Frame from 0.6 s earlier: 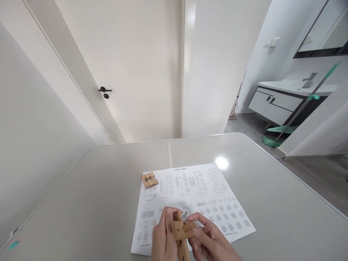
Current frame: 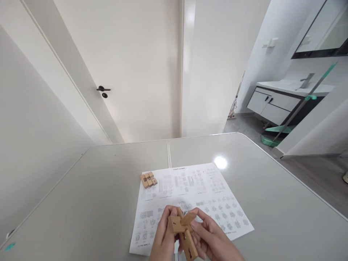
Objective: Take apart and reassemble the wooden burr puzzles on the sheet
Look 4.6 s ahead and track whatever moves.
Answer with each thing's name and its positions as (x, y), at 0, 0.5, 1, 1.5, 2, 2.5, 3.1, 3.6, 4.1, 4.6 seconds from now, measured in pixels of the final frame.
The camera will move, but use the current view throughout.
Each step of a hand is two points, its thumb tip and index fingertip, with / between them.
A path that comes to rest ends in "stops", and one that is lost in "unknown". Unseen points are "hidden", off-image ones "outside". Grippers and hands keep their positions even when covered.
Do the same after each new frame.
dark slotted wooden piece marked 1: (178, 225) (181, 237) (208, 185) (210, 169) (210, 172) stops
dark notched wooden slat: (188, 244) (190, 244) (208, 187) (210, 170) (211, 173) stops
dark notched wooden slat: (188, 218) (193, 231) (202, 182) (209, 166) (207, 171) stops
light notched wooden block marked 1: (145, 181) (145, 181) (145, 181) (145, 182) (145, 182) (186, 215) (180, 214) (183, 214) (189, 214) (190, 222)
light notched wooden block marked 2: (149, 179) (149, 179) (149, 179) (149, 179) (149, 181) (191, 215) (190, 212) (190, 212) hidden hidden
light notched wooden block marked 3: (153, 178) (153, 178) (153, 178) (153, 178) (153, 179) (196, 213) (202, 216) (194, 216) (193, 216) (187, 215)
left hand: (178, 208)/(181, 223) (183, 206)/(188, 219) (157, 190)/(159, 192) (155, 184)/(147, 172) (155, 184)/(149, 173) (199, 230)/(196, 202) (188, 235)/(183, 205) (189, 228)/(182, 203) (189, 225)/(192, 208) (197, 238)/(188, 206)
right hand: (192, 219)/(186, 223) (198, 231)/(196, 234) (216, 182)/(219, 193) (215, 166)/(218, 171) (221, 174)/(224, 175) (203, 225)/(195, 206) (203, 231)/(198, 205) (193, 229)/(193, 204) (187, 224)/(191, 207) (195, 207)/(194, 215)

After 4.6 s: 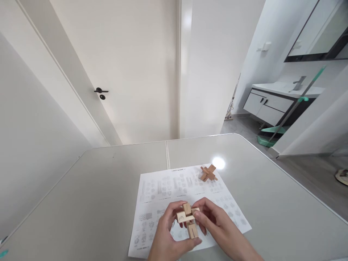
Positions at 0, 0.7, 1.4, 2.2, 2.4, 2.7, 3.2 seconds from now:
light notched wooden block marked 1: (190, 223) (187, 221) (178, 214) (192, 230) (194, 234) (195, 235) (214, 191)
light notched wooden block marked 2: hidden hidden (192, 214) (197, 222) (197, 227) (201, 238) (214, 190)
light notched wooden block marked 3: (187, 215) (184, 212) (175, 206) (188, 219) (191, 222) (191, 233) (213, 189)
left hand: (197, 239)/(187, 207) (192, 236)/(182, 207) (183, 224)/(174, 200) (195, 248)/(193, 212) (200, 255)/(193, 213) (199, 258)/(199, 219) (169, 214)/(169, 203)
right hand: (195, 208)/(193, 216) (197, 207)/(192, 207) (200, 219)/(191, 212) (201, 230)/(195, 218) (202, 226)/(198, 230) (201, 228)/(202, 246) (219, 191)/(224, 208)

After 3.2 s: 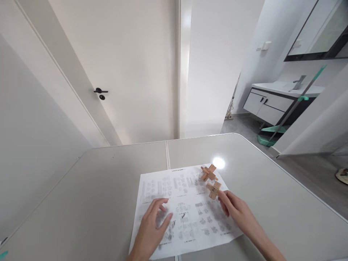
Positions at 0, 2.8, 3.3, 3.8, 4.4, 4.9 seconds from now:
dark slotted wooden piece marked 1: (209, 173) (209, 173) (209, 173) (209, 173) (208, 172) (200, 173)
dark notched wooden slat: (209, 174) (209, 174) (209, 174) (209, 174) (206, 174) (201, 174)
dark notched wooden slat: (206, 172) (206, 172) (206, 172) (206, 172) (204, 172) (198, 172)
left hand: (169, 214)/(169, 203) (134, 187)/(136, 185) stops

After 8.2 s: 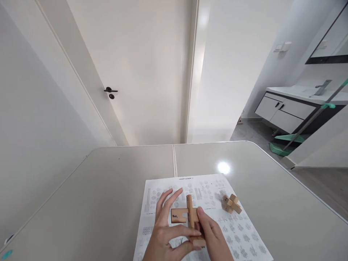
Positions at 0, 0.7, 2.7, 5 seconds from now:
dark slotted wooden piece marked 1: (183, 215) (184, 205) (177, 191) (159, 196)
dark notched wooden slat: (191, 214) (192, 207) hidden (145, 195)
dark notched wooden slat: (198, 241) (155, 209) (153, 197) (153, 197)
left hand: (196, 236)/(201, 233) (157, 192)/(155, 201) unknown
right hand: (199, 209)/(200, 234) (200, 201)/(202, 227) (181, 193)/(179, 206) (231, 224)/(231, 239)

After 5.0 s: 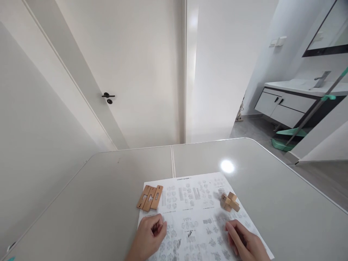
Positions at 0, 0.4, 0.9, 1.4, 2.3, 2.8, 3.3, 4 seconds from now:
light notched wooden block marked 1: (231, 202) (231, 202) (231, 202) (231, 202) (191, 229) (192, 242) (191, 236) (173, 207)
light notched wooden block marked 2: (231, 202) (231, 202) (231, 202) (231, 202) (191, 228) (192, 230) (188, 226) (191, 213)
light notched wooden block marked 3: (231, 202) (231, 202) (231, 202) (231, 202) (191, 228) (191, 222) (193, 220) (196, 210)
left hand: (165, 223)/(156, 232) (165, 223)/(156, 232) (166, 226)/(158, 234) (166, 225)/(157, 233) (196, 249)/(196, 214) outside/(195, 218) (199, 255)/(194, 220) (177, 219)/(173, 200)
right hand: (227, 224)/(229, 239) (229, 219)/(232, 236) (235, 208)/(233, 226) (234, 205)/(231, 217) unknown

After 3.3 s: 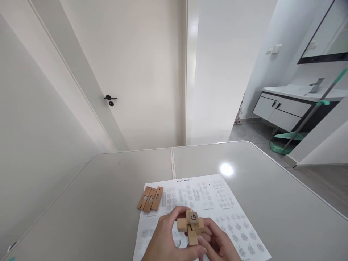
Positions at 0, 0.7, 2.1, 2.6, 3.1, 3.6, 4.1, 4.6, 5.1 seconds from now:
light notched wooden block marked 1: (192, 233) (174, 208) (162, 198) stops
light notched wooden block marked 2: (189, 225) (192, 213) (181, 206) (168, 202) stops
light notched wooden block marked 3: (194, 219) (197, 210) (182, 242) (179, 201) (171, 199) stops
left hand: (199, 251)/(195, 219) (177, 220)/(174, 201) (179, 210)/(175, 221) (170, 204)/(165, 217) (139, 199)/(132, 211) (137, 202)/(133, 206) stops

